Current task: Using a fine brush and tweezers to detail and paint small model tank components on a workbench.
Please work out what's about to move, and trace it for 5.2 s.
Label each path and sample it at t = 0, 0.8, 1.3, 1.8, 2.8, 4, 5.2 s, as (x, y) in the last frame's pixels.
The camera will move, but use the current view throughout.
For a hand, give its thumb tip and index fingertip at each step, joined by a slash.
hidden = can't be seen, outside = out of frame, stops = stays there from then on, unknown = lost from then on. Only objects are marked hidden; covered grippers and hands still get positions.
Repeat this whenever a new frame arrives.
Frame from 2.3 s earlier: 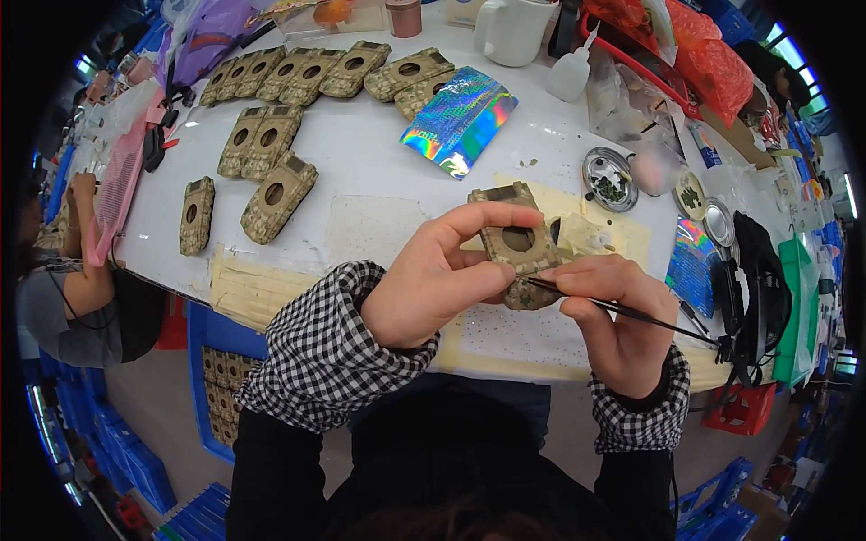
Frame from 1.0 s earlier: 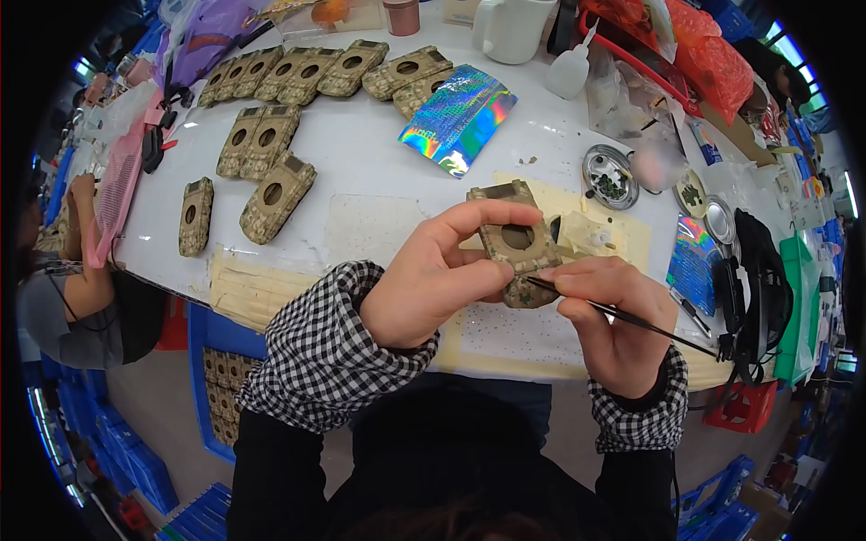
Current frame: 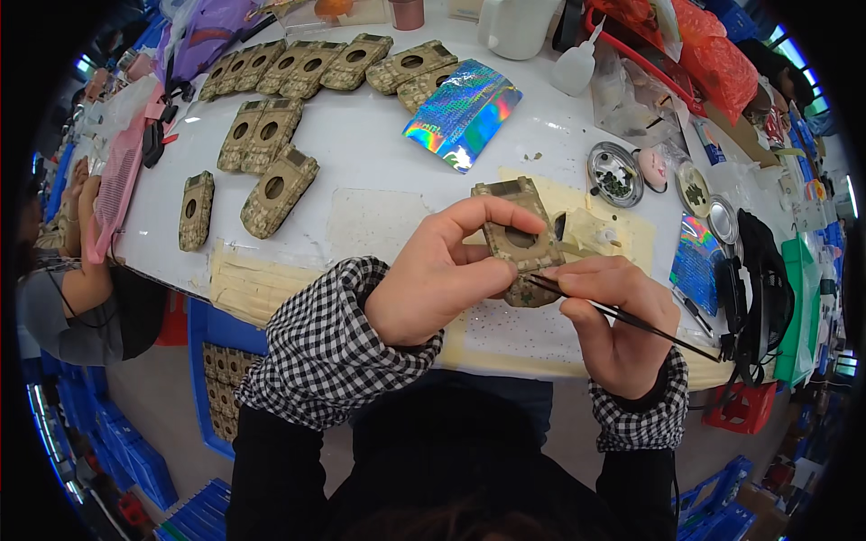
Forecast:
camouflage model tank hull: (521, 243) (523, 244) (522, 244) (522, 244) (521, 244) (536, 225) (545, 250)
black tweezers: (622, 314) (623, 313) (622, 312) (621, 311) (623, 314) (713, 290) (656, 288)
thin applicator stick: hidden hidden hidden hidden hidden (616, 248) (586, 252)
left hand: (507, 276)/(536, 228) (505, 267)/(538, 227) (507, 276)/(538, 227) (507, 276)/(536, 228) (507, 276)/(536, 228) (503, 215)/(501, 166) (517, 241)/(524, 193)

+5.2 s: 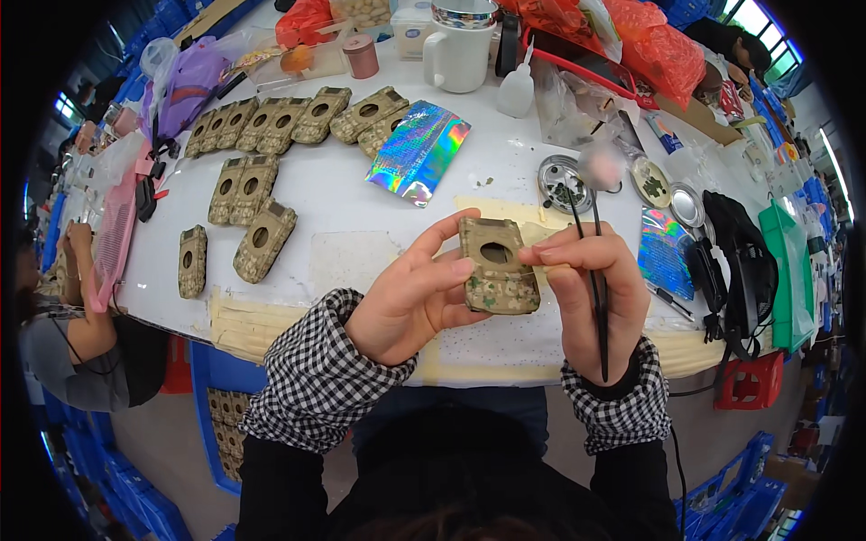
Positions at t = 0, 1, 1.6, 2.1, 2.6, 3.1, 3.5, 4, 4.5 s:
camouflage model tank hull: (498, 265) (495, 265) (480, 256) (478, 255) (479, 256) (480, 257) (480, 257) (478, 256) (481, 264)
black tweezers: (598, 280) (643, 276) (633, 312) (594, 327) (583, 333) (583, 333) (586, 329) (590, 324) (619, 281)
thin applicator stick: (525, 260) (581, 246) hidden hidden hidden hidden hidden hidden hidden
left hand: (466, 260)/(477, 217) (462, 262)/(473, 218) (447, 254)/(459, 208) (446, 253)/(455, 205) unknown
right hand: (539, 273)/(546, 255) (601, 247)/(604, 236) (612, 317)/(622, 259) (550, 333)/(552, 326) (540, 342)/(545, 333) (539, 342)/(544, 336) unknown

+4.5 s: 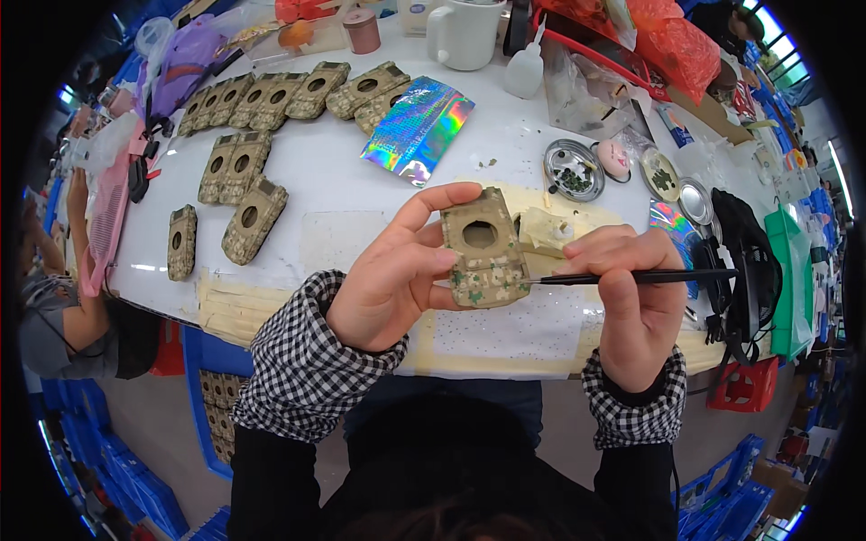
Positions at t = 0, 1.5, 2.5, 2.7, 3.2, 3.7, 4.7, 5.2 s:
black tweezers: (632, 277) (586, 281) (585, 285) (588, 284) (583, 288) hidden hidden hidden
left hand: (454, 254)/(473, 193) (457, 274)/(476, 195) (459, 281)/(475, 204) (455, 274)/(479, 202) (455, 278)/(479, 204) (453, 279)/(479, 204) (439, 272)/(464, 198) (434, 262)/(463, 194)
right hand: (599, 274)/(598, 264) (518, 286)/(525, 271) (520, 289)/(526, 275) (525, 288)/(530, 274) (513, 294)/(524, 275) unknown

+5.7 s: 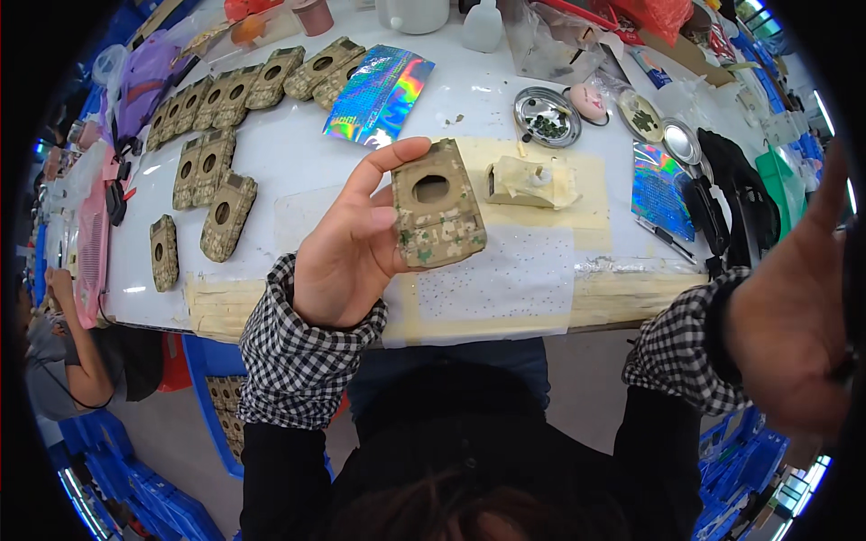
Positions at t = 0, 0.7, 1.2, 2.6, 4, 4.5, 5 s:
camouflage model tank hull: (437, 204) (456, 201) (460, 201) (463, 209) (456, 224) (438, 205) (438, 203)
black tweezers: hidden (582, 192) (608, 191) (629, 202) (638, 246) (588, 287) (541, 262)
thin applicator stick: hidden hidden (548, 168) (565, 195) hidden hidden hidden
left hand: (385, 206)/(420, 144) (413, 175)/(451, 152) (412, 179)/(433, 143) (425, 203)/(437, 147) (428, 246)/(436, 162) (391, 202)/(416, 143) (378, 182)/(411, 141)

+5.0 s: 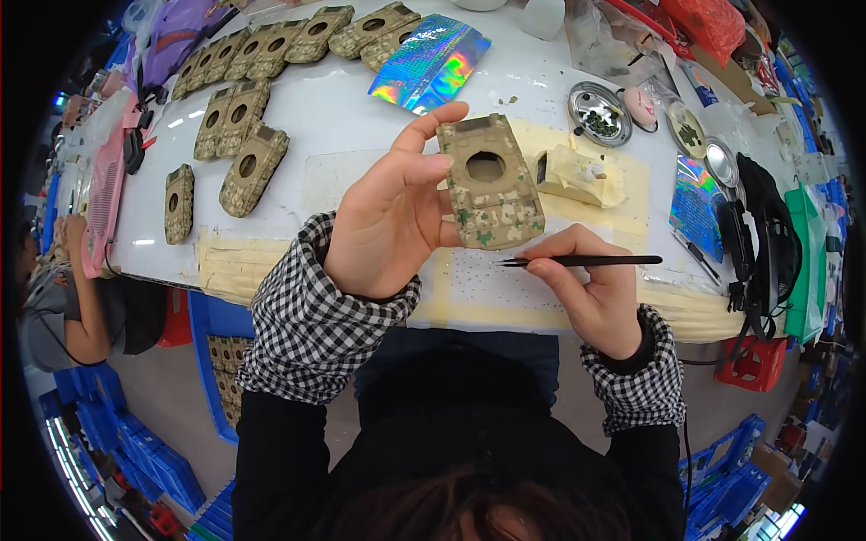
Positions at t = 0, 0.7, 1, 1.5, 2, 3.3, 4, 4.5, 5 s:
black tweezers: (583, 260) (576, 257) (576, 258) (583, 256) (624, 282) (624, 298) (623, 295) hidden hidden
right hand: (531, 267)/(533, 257) (527, 265)/(529, 256) (527, 266)/(529, 257) (533, 261)/(535, 252) (588, 281)/(584, 277) (582, 303)/(582, 301) (583, 301)/(582, 300) unknown

